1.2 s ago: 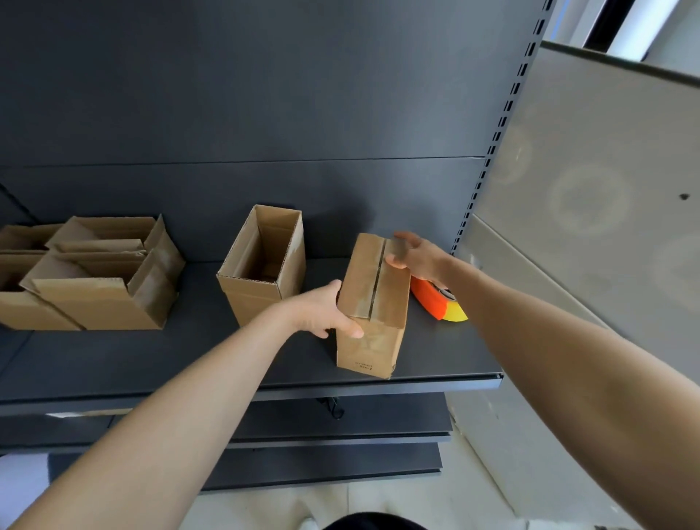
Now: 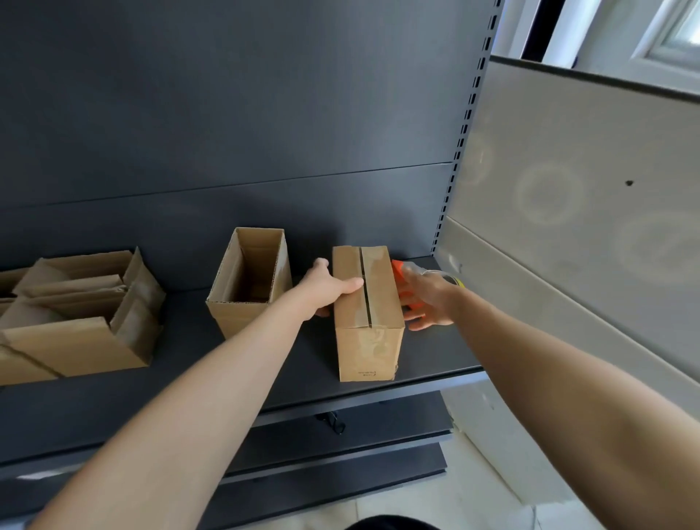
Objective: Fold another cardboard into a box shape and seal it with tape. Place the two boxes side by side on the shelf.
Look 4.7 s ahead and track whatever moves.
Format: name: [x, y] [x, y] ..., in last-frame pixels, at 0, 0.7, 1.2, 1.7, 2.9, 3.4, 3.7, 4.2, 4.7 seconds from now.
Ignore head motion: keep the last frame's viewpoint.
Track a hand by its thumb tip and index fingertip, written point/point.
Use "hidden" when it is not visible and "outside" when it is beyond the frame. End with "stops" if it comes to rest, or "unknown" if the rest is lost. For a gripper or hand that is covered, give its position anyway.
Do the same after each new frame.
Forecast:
small brown cardboard box: [367, 313] [380, 302] [338, 312] [324, 312] [317, 313] [257, 330] [229, 328] [185, 324] [159, 323]
small brown cardboard box: [250, 282] [250, 282] [250, 282] [255, 292] [210, 282] [178, 270] [176, 266] [171, 256] [153, 254]
left hand: [360, 282]/[331, 260] [356, 287]/[348, 292] [304, 261]/[301, 252] [229, 288]/[203, 271] [182, 291]/[154, 299] [191, 321]/[191, 305] unknown
right hand: [399, 267]/[391, 292] [396, 293]/[413, 288] [384, 262]/[382, 262] [337, 310]/[346, 301] [361, 274]/[348, 276] [272, 268]/[284, 283] [218, 253]/[233, 248] [208, 246]/[219, 260] [195, 245]/[213, 256]

